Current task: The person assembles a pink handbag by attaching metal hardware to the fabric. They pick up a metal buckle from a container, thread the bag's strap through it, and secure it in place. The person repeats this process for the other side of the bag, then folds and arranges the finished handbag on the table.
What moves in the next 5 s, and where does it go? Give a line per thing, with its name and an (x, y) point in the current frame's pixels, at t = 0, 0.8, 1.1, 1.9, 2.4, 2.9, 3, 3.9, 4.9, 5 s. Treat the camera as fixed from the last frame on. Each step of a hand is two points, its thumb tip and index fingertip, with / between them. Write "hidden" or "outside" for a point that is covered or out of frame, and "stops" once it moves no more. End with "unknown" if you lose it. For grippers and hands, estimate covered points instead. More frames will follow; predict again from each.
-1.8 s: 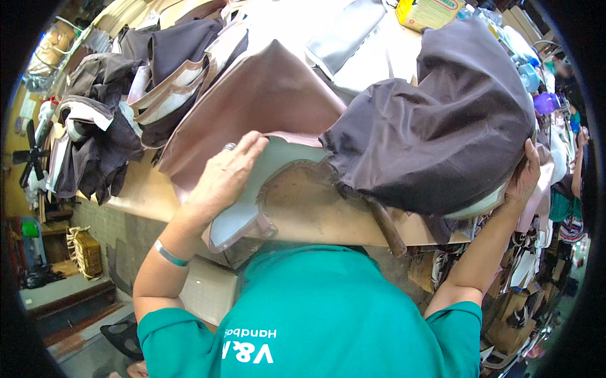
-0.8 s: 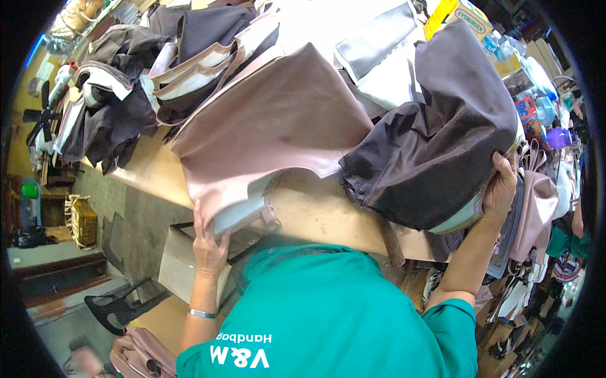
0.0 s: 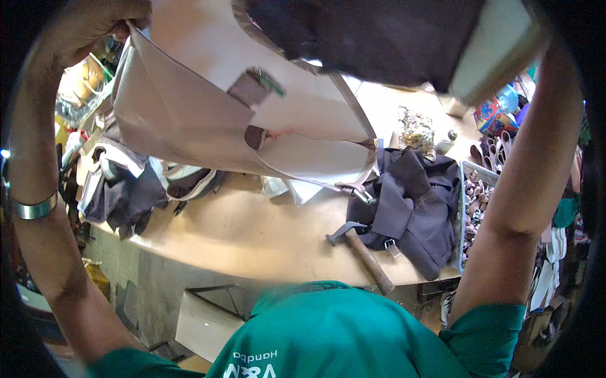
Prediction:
pink leather handbag shell: (241, 109) (302, 180) (295, 213) (269, 181) (280, 167) (284, 211) (284, 213) (567, 191) (538, 187) (540, 189)
dark fabric bag lining: (388, 38) (350, 50) (281, 80) (271, 169) (273, 161) hidden hidden hidden hidden hidden
left hand: (119, 45)/(133, 25) (232, 90)/(257, 55) (204, 122)/(224, 89) (181, 166)/(208, 155) (176, 188)/(173, 170) (206, 162)/(206, 148) (205, 171)/(209, 160) (301, 140)/(306, 117) (338, 229)/(342, 221) (334, 235)/(338, 226)

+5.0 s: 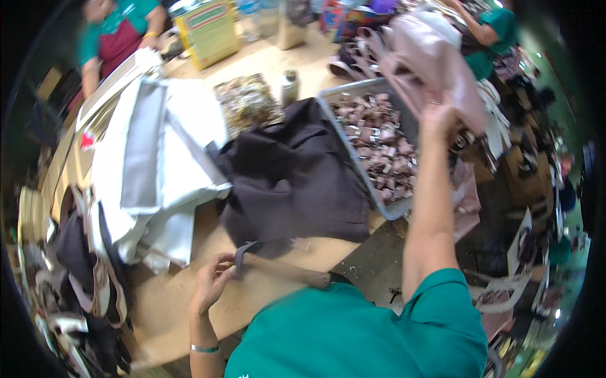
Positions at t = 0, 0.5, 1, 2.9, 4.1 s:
pink leather handbag shell: (431, 66) (431, 84) stops
pink leather handbag shell: (464, 198) (464, 198) (464, 198) (524, 102) (107, 315)
left hand: (233, 270)/(231, 258) (232, 266)/(228, 253) (327, 283)/(338, 274) (333, 266)/(339, 209) (157, 326)/(145, 316)
right hand: (448, 92)/(446, 85) (437, 133)/(421, 132) (429, 229)/(428, 225) unknown

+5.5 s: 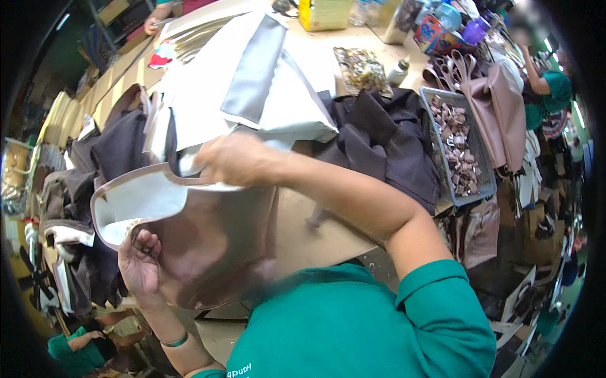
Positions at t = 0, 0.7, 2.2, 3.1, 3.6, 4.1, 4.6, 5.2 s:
pink leather handbag shell: (204, 236) (221, 225) (203, 225) (203, 225) (203, 225) (203, 225) (216, 234) (216, 233)
metal buckle with pink tab: (381, 205) (381, 205) (381, 206) (315, 213) (243, 230) (268, 249) (266, 192) (249, 148)
metal buckle with pink tab: hidden (458, 160) hidden (337, 217) (324, 194) hidden hidden hidden
left hand: (121, 238)/(134, 228) (133, 203)/(157, 196) (336, 240)/(340, 226) (308, 208)/(305, 203) (230, 234)/(227, 217) (261, 248)/(254, 232) (223, 186)/(217, 176) (226, 192)/(217, 190)
right hand: (219, 177)/(217, 165) (457, 160)/(455, 152) (392, 199)/(396, 188) (328, 201)/(324, 209) (322, 196)/(313, 192) (303, 193)/(295, 188) (265, 191)/(264, 189) (255, 135)/(253, 139)

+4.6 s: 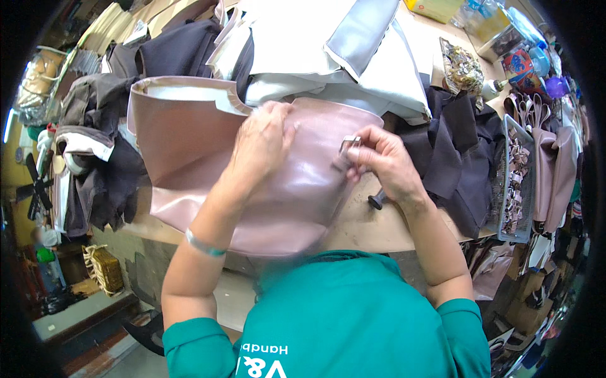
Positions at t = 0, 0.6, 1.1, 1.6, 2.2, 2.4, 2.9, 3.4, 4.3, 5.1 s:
pink leather handbag shell: (256, 180) (256, 179) (247, 178) (250, 176) (246, 177) (243, 179) (246, 185) stops
metal buckle with pink tab: (347, 153) (347, 109) (334, 129) (335, 134) (332, 115) (328, 111) (322, 131) (323, 131) (320, 128) (318, 126)
left hand: (296, 130)/(291, 116) (301, 138)/(288, 132) (312, 128)/(315, 127) (312, 126)/(311, 128) (310, 142)/(312, 114) (297, 136)/(291, 124) (311, 143)/(307, 138) (314, 147)/(311, 142) (315, 145)/(308, 147) (311, 147)/(305, 151)
right hand: (350, 152)/(347, 149) (358, 87)/(353, 90) (332, 117)/(321, 100) (337, 88)/(332, 98) (334, 93)/(328, 92) (332, 88)/(323, 88) (315, 102)/(310, 102) (313, 106)/(308, 110) (310, 110)/(306, 111) (311, 112)/(307, 114)

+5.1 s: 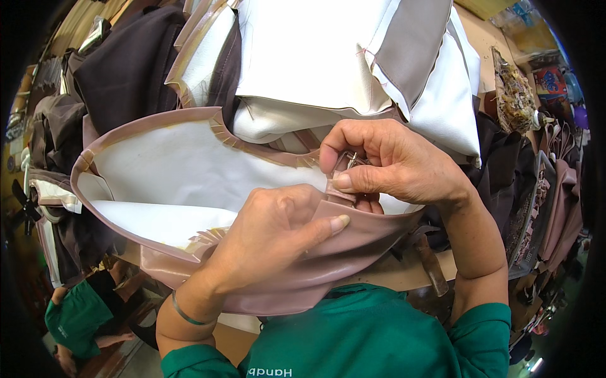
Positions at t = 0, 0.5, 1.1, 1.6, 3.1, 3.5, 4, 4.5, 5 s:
pink leather handbag shell: (248, 217) (247, 218) (247, 216) (251, 215) (227, 191) (227, 191) (227, 191) (265, 191) (255, 232)
metal buckle with pink tab: (343, 178) (343, 179) (343, 176) (341, 178) (334, 138) (334, 138) (334, 138) (332, 128) (306, 189)
metal buckle with pink tab: hidden hidden hidden hidden (368, 243) (326, 260) (306, 258) (402, 186) (411, 216)
left hand: (335, 224)/(325, 221) (329, 221)/(317, 223) (330, 217)/(312, 224) (324, 212)/(319, 211) (349, 260)/(349, 243) (308, 276)/(301, 261) (296, 269)/(290, 262) (244, 196)/(236, 173) (233, 276)/(208, 274)
right hand: (341, 181)/(333, 174) (334, 186)/(330, 172) (337, 184)/(329, 169) (351, 201)/(325, 162) (374, 259)/(383, 227) (342, 267)/(333, 233) (316, 256)/(303, 232) (405, 193)/(407, 181) (415, 226)/(411, 208)

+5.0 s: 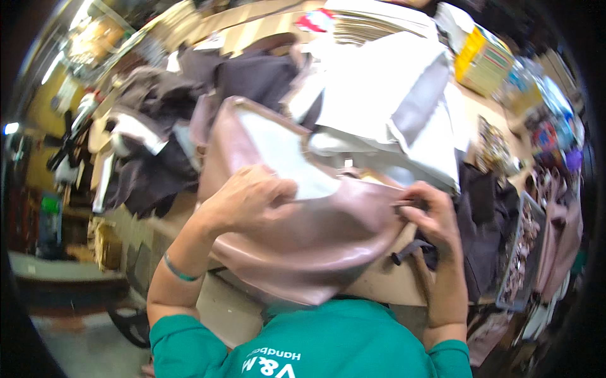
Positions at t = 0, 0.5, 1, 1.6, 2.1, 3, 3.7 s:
pink leather handbag shell: (298, 217) (344, 233) (353, 232) (342, 225) (334, 220) (338, 219) (337, 226)
metal buckle with pink tab: (348, 170) (394, 153) (392, 156) (389, 160) stops
metal buckle with pink tab: (405, 204) (442, 165) (446, 172) (527, 266) (532, 288) stops
left hand: (294, 208)/(278, 203) (357, 200)/(346, 191) (306, 181)/(314, 157) (299, 169)/(298, 159) (300, 167)/(299, 159) (297, 167)/(297, 158) (290, 171)/(293, 155)
right hand: (408, 210)/(405, 200) (448, 165)/(446, 156) (442, 177)/(442, 168) (537, 261)/(541, 258) (536, 289)/(538, 289) (534, 298)/(534, 299) (536, 290)/(536, 290)

